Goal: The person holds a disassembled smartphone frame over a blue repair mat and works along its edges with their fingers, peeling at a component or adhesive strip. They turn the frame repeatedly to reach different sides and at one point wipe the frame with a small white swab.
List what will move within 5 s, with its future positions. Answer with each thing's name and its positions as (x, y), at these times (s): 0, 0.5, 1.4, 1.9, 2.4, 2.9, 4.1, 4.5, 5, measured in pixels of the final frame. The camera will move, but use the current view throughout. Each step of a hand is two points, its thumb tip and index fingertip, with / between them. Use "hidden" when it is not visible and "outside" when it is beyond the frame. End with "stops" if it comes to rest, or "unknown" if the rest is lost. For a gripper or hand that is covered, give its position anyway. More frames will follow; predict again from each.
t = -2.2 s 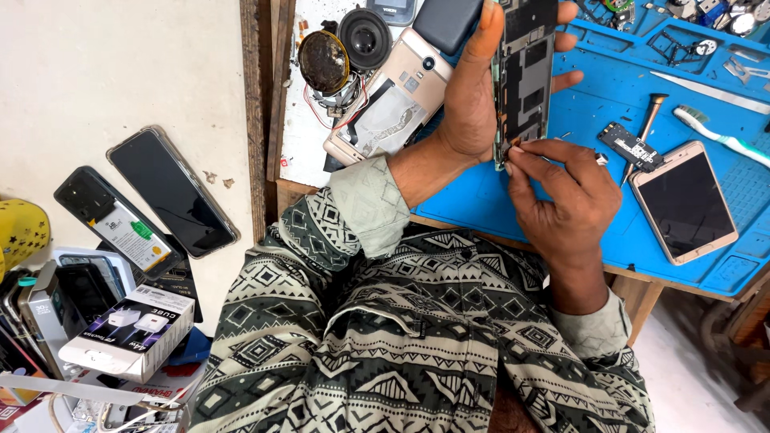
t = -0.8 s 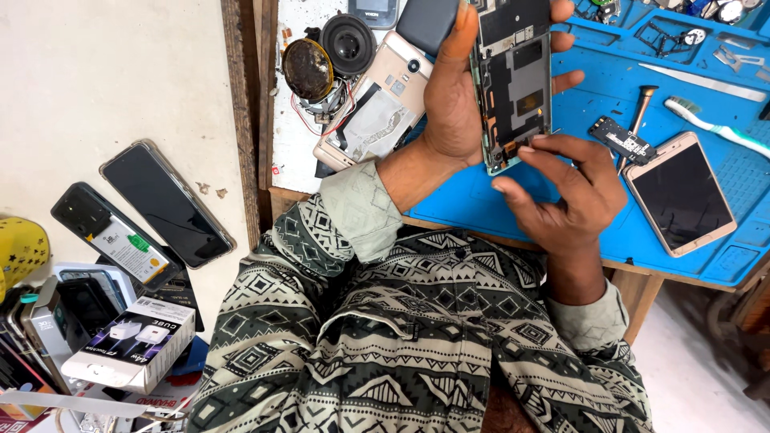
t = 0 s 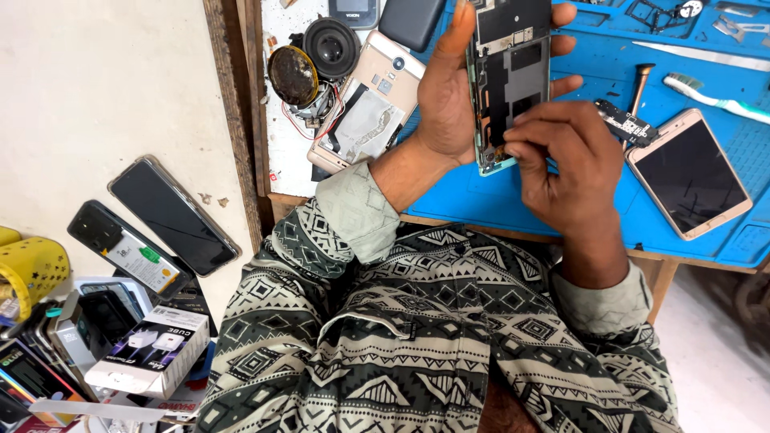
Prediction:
mint-green disassembled smartphone frame: (511, 70) (507, 71) (499, 63) (500, 60) (497, 61) (503, 64) (504, 67) (498, 65) (484, 52)
small black-handled blade tool: hidden hidden hidden hidden hidden hidden (545, 157) (551, 162) (546, 180)
left hand: (451, 21)/(537, 15) (446, 12)/(538, 17) (446, 19)/(523, 10) (461, 30)/(518, 16) (459, 32)/(512, 17) (459, 27)/(523, 20) (448, 30)/(519, 9) (450, 33)/(498, 1) (447, 32)/outside
right hand: (499, 132)/(516, 128) (489, 134)/(497, 125) (504, 148)/(512, 141) (508, 143)/(512, 136) (511, 138)/(509, 132) (513, 140)/(516, 134) (502, 189)/(547, 134) (566, 174)/(570, 163) (535, 176)/(534, 161)

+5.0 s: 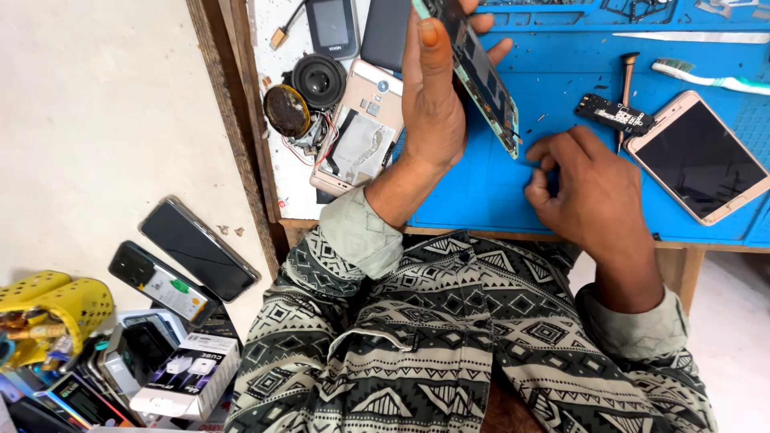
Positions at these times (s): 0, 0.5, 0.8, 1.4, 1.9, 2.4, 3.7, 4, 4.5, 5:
mint-green disassembled smartphone frame: (468, 63) (459, 62) (446, 64) (451, 62) (462, 70) (461, 73) (445, 75) (444, 75) (445, 80) (453, 84)
small black-handled blade tool: (551, 178) (583, 131) (584, 122) (574, 122) (555, 153) (554, 153) (527, 163) (527, 161) (538, 166) (545, 166)
left hand: (428, 50)/outside (423, 35)/outside (423, 30)/outside (457, 46)/outside (467, 59)/outside (472, 70)/(420, 4) (407, 52)/outside (409, 53)/outside (419, 51)/outside (466, 55)/(416, 2)
right hand: (540, 175)/(536, 160) (555, 130)/(566, 121) (556, 104)/(566, 95) (550, 113)/(564, 106) (521, 145)/(535, 130) (527, 140)/(542, 128) (501, 150)/(509, 146) (499, 153)/(509, 145) (510, 149)/(520, 144) (516, 148)/(533, 148)

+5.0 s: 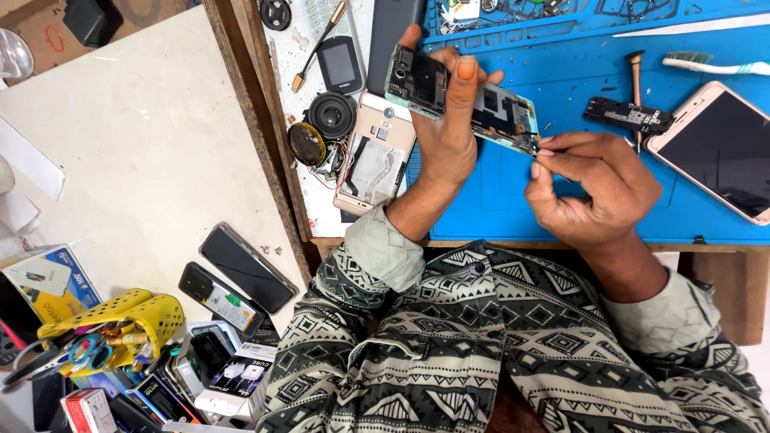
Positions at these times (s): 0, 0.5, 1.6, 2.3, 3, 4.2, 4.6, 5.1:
mint-green disassembled smartphone frame: (462, 101) (464, 101) (473, 93) (475, 92) (473, 92) (461, 100) (452, 98) (433, 89)
small black-handled blade tool: (561, 172) (557, 175) hidden (585, 149) hidden (627, 141) (602, 128) (600, 130)
left hand: (469, 74)/(421, 30) (477, 75)/(424, 33) (520, 91)/(436, 43) (521, 93)/(436, 39) (519, 91)/(435, 44) (471, 86)/(432, 22) (425, 81)/(428, 13) (436, 87)/(408, 22)
right hand: (529, 156)/(547, 155) (531, 156)/(545, 160) (556, 133)/(556, 139) (557, 137)/(567, 132) (560, 135)/(561, 136) (600, 129)/(612, 119) (590, 134)/(601, 119) (582, 119)/(585, 111)

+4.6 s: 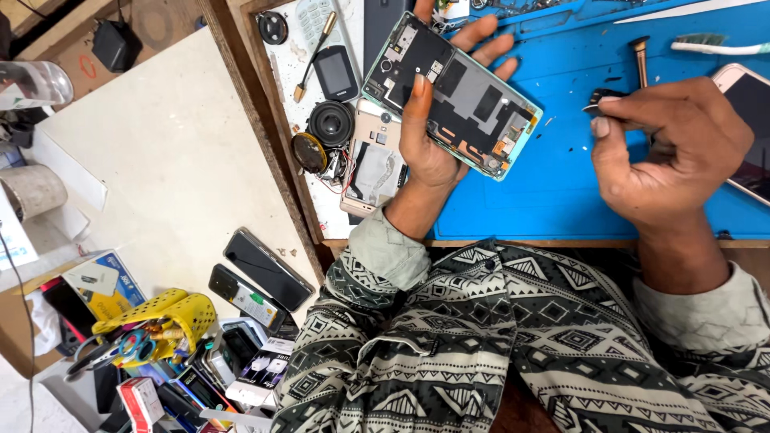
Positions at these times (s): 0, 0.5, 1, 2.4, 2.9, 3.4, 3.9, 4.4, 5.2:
mint-green disassembled smartphone frame: (452, 96) (431, 90) (439, 87) (447, 91) (447, 92) (455, 89) (455, 90) (462, 92) (463, 90)
small black-handled blade tool: (614, 118) (610, 121) hidden (718, 102) (645, 120) (617, 134) (620, 142) (614, 161) (600, 162)
left hand: (422, 83)/(424, 12) (433, 88)/(403, 23) (428, 87)/(451, 33) (361, 83)/(447, 34) (379, 90)/(424, 19) (449, 72)/(413, 18) (438, 68)/(419, 21) (515, 92)/(417, 34) (523, 98)/(419, 36)
right hand: (602, 125)/(613, 109) (592, 110)/(593, 102) (599, 118)/(576, 120) (690, 93)/(691, 86) (639, 110)/(618, 98) (590, 113)/(610, 101) (583, 122)/(595, 121) (569, 138)/(581, 129) (556, 140)/(569, 136)

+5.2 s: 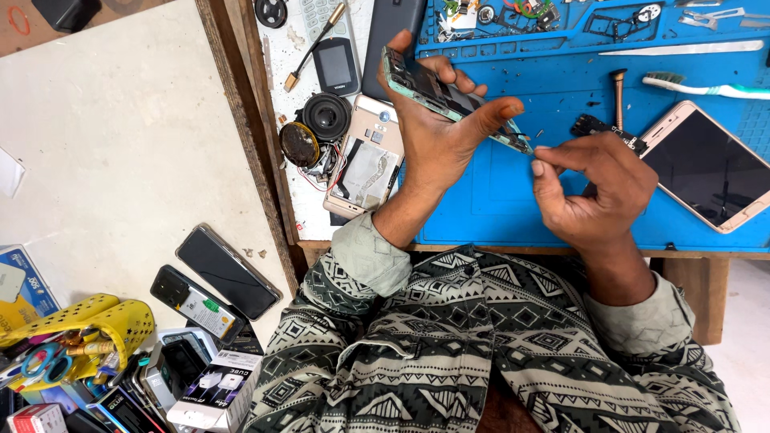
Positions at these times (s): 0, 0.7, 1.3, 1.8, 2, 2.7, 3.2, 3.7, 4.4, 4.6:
small black-handled blade tool: (573, 178) (585, 173) (596, 168) (598, 173) (595, 173) (584, 170) (549, 180) (548, 179) (554, 184) (555, 184)
left hand: (511, 113)/(416, 44) (500, 100)/(416, 50) (486, 89)/(421, 27) (439, 90)/(472, 44) (440, 97)/(474, 46) (470, 97)/(423, 33) (492, 102)/(426, 46) stops
right hand: (534, 156)/(547, 152) (535, 151)/(536, 155) (568, 141)/(579, 139) (560, 150)/(573, 138) (558, 150)/(570, 138) (547, 150)/(556, 144) (517, 171)/(533, 161) (514, 170)/(527, 161) (516, 160)/(515, 160) (518, 163)/(516, 157)

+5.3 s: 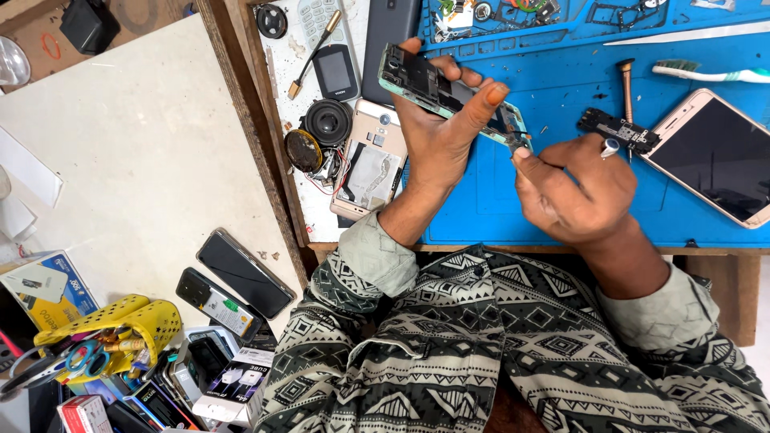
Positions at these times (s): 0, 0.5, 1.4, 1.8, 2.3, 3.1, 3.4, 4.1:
left hand: (496, 95)/(426, 42) (498, 96)/(425, 42) (505, 100)/(430, 47) (511, 108)/(432, 52) (507, 103)/(431, 56) (503, 99)/(428, 57) (500, 98)/(428, 56) (510, 103)/(431, 60)
right hand: (523, 154)/(522, 156) (528, 155)/(524, 155) (527, 157)/(535, 149) (526, 156)/(531, 153) (528, 157)/(528, 158) (527, 155)/(527, 156) (523, 151)/(527, 154) (541, 153)/(540, 157)

